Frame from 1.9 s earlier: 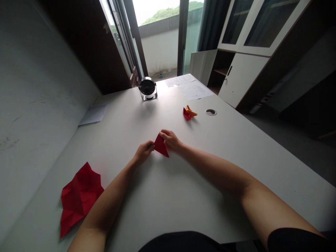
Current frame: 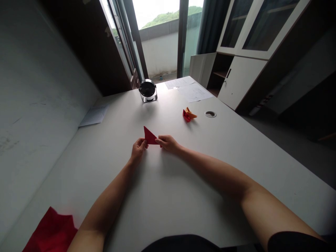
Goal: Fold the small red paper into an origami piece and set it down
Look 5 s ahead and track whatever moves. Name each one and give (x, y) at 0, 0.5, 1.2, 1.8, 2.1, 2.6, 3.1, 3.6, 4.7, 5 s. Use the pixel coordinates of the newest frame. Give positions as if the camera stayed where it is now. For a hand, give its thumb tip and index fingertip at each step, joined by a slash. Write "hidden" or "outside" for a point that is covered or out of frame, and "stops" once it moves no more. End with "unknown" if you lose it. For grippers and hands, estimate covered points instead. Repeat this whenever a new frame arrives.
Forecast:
small red origami paper: (150, 137) (150, 137) (155, 143) (155, 142) (156, 145) (156, 147) (154, 146) (154, 146) (156, 146) (154, 140)
left hand: (147, 141)/(147, 141) (147, 141)/(148, 141) (150, 143)/(152, 144) (150, 143)/(151, 144) (149, 142)/(152, 144) (151, 144)/(152, 146) (148, 142)/(149, 142) (148, 142)/(149, 139) (152, 145)/(152, 146) (149, 142)/(150, 144)
right hand: (156, 141)/(161, 145) (156, 141)/(161, 146) (157, 139)/(158, 144) (156, 141)/(156, 142) (158, 143)/(158, 143) (159, 143)/(156, 145) (161, 144)/(157, 144) (155, 144)/(157, 145) (158, 138)/(160, 142) (159, 135)/(159, 136)

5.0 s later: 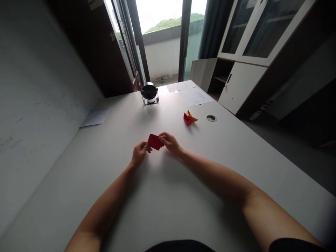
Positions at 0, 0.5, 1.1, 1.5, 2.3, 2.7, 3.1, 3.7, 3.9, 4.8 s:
left hand: (149, 144)/(151, 146) (151, 145)/(152, 146) (152, 146)/(151, 143) (152, 146)/(152, 150) (147, 143)/(148, 144) (151, 146)/(150, 144) (154, 147)/(153, 142) (150, 147)/(152, 144) (151, 146)/(152, 143) (155, 149)/(155, 149)
right hand: (160, 138)/(160, 139) (157, 141)/(156, 141) (157, 143)/(154, 144) (155, 147)/(155, 149) (156, 146)/(157, 147) (157, 146)/(156, 145) (159, 144)/(158, 143) (156, 144)/(155, 139) (156, 144)/(155, 141) (157, 143)/(158, 145)

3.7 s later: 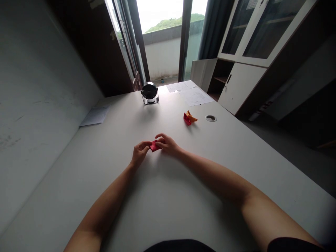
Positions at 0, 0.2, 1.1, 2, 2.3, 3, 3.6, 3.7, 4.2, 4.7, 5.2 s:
left hand: (150, 146)/(152, 144) (151, 146)/(152, 143) (154, 149)/(155, 149) (150, 145)/(152, 145) (150, 146)/(151, 145) (150, 147)/(152, 147) (152, 145)/(152, 146) (151, 145)/(152, 146) (141, 141)/(142, 141) stops
right hand: (156, 144)/(155, 139) (156, 144)/(155, 140) (157, 142)/(158, 145) (156, 144)/(156, 145) (156, 145)/(157, 146) (157, 146)/(157, 147) (158, 144)/(158, 147) (158, 144)/(158, 147) (162, 140)/(161, 140) (158, 145)/(152, 137) (157, 144)/(160, 145)

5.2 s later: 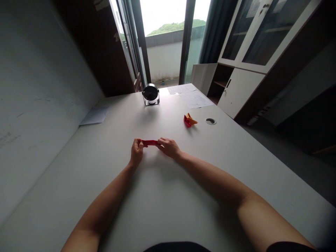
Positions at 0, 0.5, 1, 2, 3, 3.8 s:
small red origami paper: (150, 143) (154, 145) (153, 146) (154, 144) (184, 124) (184, 124)
left hand: (142, 142)/(143, 142) (151, 147)/(152, 146) (153, 148)/(154, 148) (150, 146)/(151, 146) (145, 143)/(146, 141) (156, 150)/(154, 135)
right hand: (157, 145)/(159, 146) (157, 146)/(154, 144) (156, 147)/(155, 148) (158, 144)/(160, 145) (174, 130)/(174, 127) (163, 149)/(161, 136)

